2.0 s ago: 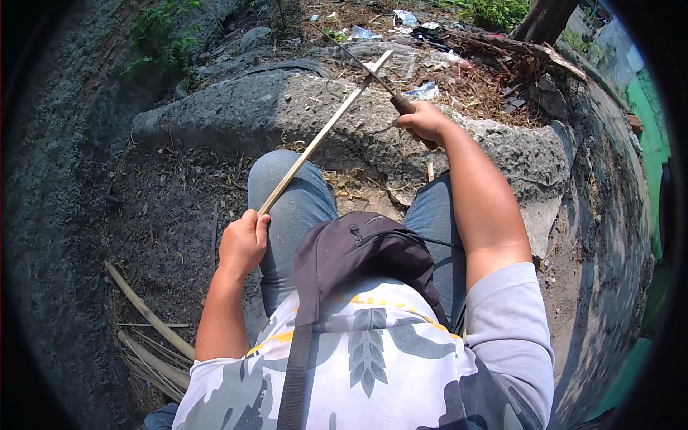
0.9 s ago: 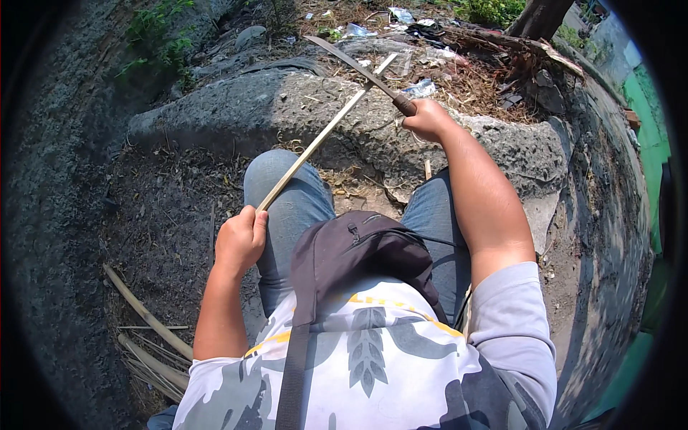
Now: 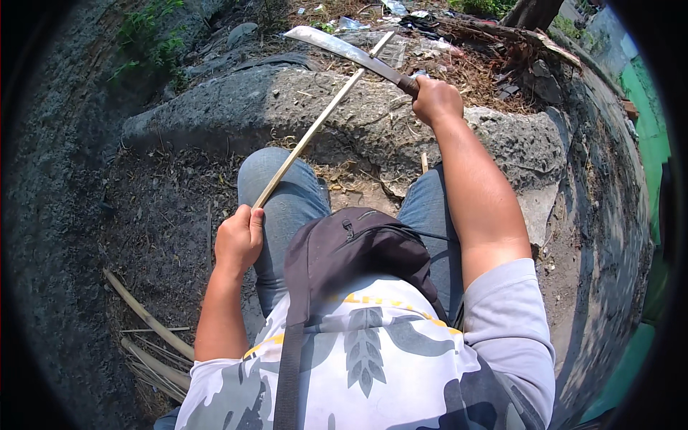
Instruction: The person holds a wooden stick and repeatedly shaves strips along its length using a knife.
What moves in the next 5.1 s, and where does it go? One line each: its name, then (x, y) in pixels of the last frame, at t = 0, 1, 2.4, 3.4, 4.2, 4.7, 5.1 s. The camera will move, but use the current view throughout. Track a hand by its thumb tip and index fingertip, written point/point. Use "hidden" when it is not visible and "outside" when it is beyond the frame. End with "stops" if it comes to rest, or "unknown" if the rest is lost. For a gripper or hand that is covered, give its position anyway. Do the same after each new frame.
thin wooden stick: (319, 120) (319, 132) (301, 120) (301, 126) (305, 117) (305, 115) (311, 118)
machete with a brown handle: (357, 55) (400, 54) (326, 85) (303, 113) (294, 130) (320, 87) (363, 64)
left hand: (259, 209)/(250, 223) (257, 209)/(248, 224) (248, 218)/(242, 214) (249, 217)/(244, 212) stops
right hand: (423, 95)/(420, 90) (431, 101)/(433, 94) (397, 116)/(394, 107) (383, 124)/(379, 116) (377, 133)/(370, 126) (391, 120)/(387, 112) (409, 113)/(410, 103)

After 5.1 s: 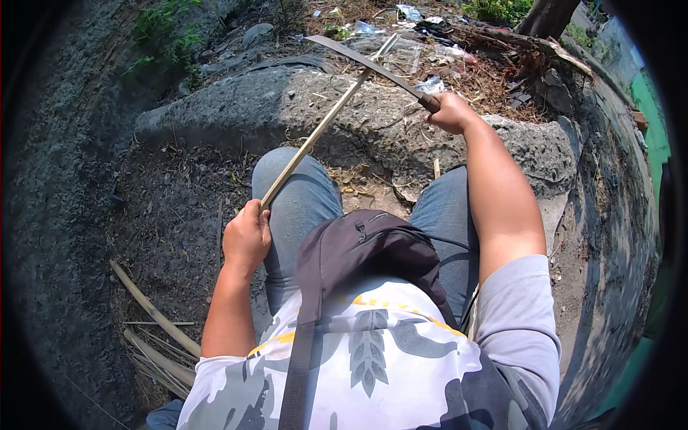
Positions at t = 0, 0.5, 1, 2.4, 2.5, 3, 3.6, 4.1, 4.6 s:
machete with a brown handle: (377, 69) (320, 113) (349, 81) (311, 114) (304, 123) (334, 90) (361, 81) (367, 66) (317, 121)
right hand: (422, 118)/(423, 108) (392, 134)/(394, 122) (404, 126)/(409, 115) (383, 137)/(385, 127) (379, 140)/(381, 130) (402, 125)/(397, 118) (411, 124)/(412, 115) (415, 120)/(411, 112) (391, 139)/(390, 127)

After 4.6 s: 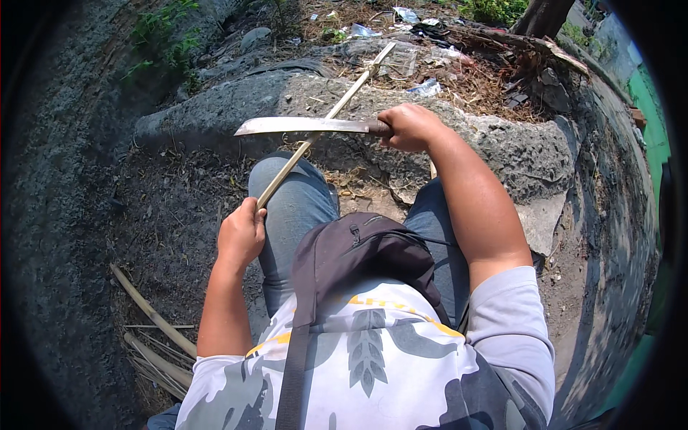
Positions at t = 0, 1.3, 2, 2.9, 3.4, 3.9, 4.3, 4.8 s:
thin wooden stick: (329, 117) (320, 112) (324, 104) (324, 111) (324, 114) (321, 118) (329, 118) (328, 121)
machete with a brown handle: (315, 125) (315, 120) (313, 87) (298, 129) (324, 81) (348, 69) (298, 132) (349, 70)
left hand: (261, 210)/(256, 209) (265, 205)/(260, 210) (275, 199)/(272, 211) (270, 212)/(269, 226) (271, 214)/(270, 229) (282, 209)/(277, 222) (286, 209)/(280, 218) (286, 208)/(283, 219)
right hand: (388, 143)/(388, 131) (380, 142)/(388, 130) (387, 121)/(392, 111) (387, 134)/(385, 123) (393, 124)/(393, 113) (396, 121)/(400, 111) (377, 143)/(378, 131) (399, 122)/(403, 114)

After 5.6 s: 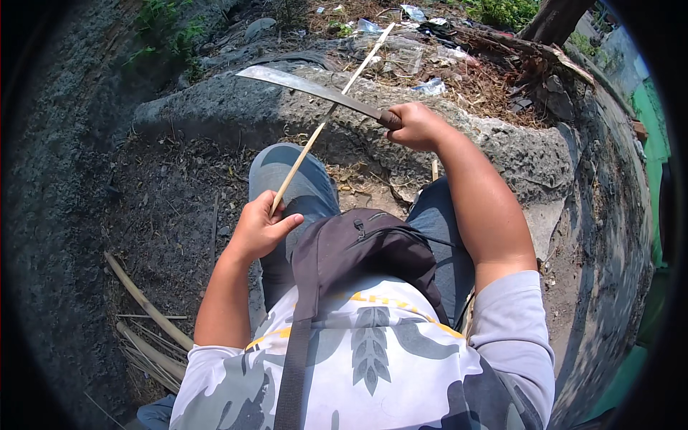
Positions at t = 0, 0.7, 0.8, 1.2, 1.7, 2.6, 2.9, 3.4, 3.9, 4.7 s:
machete with a brown handle: (323, 91) (319, 116) (320, 115) (295, 143) (353, 65) (299, 137) (332, 88) (329, 89) (312, 116) (310, 122)
left hand: (302, 219)/(280, 215) (304, 216)/(284, 211) (305, 215)/(284, 211) (304, 216)/(283, 213) (302, 214)/(283, 212) (299, 212)/(280, 208) (300, 213)/(281, 208) (301, 215)/(281, 210) (299, 210)/(281, 210) (277, 191)/(279, 210)
right hand: (389, 136)/(394, 126) (403, 134)/(398, 127) (404, 134)/(399, 127) (383, 146)/(378, 136) (406, 121)/(407, 114) (375, 140)/(381, 129) (389, 124)/(399, 116) (392, 126)/(400, 117) (381, 141)/(389, 129) (387, 139)/(395, 127)

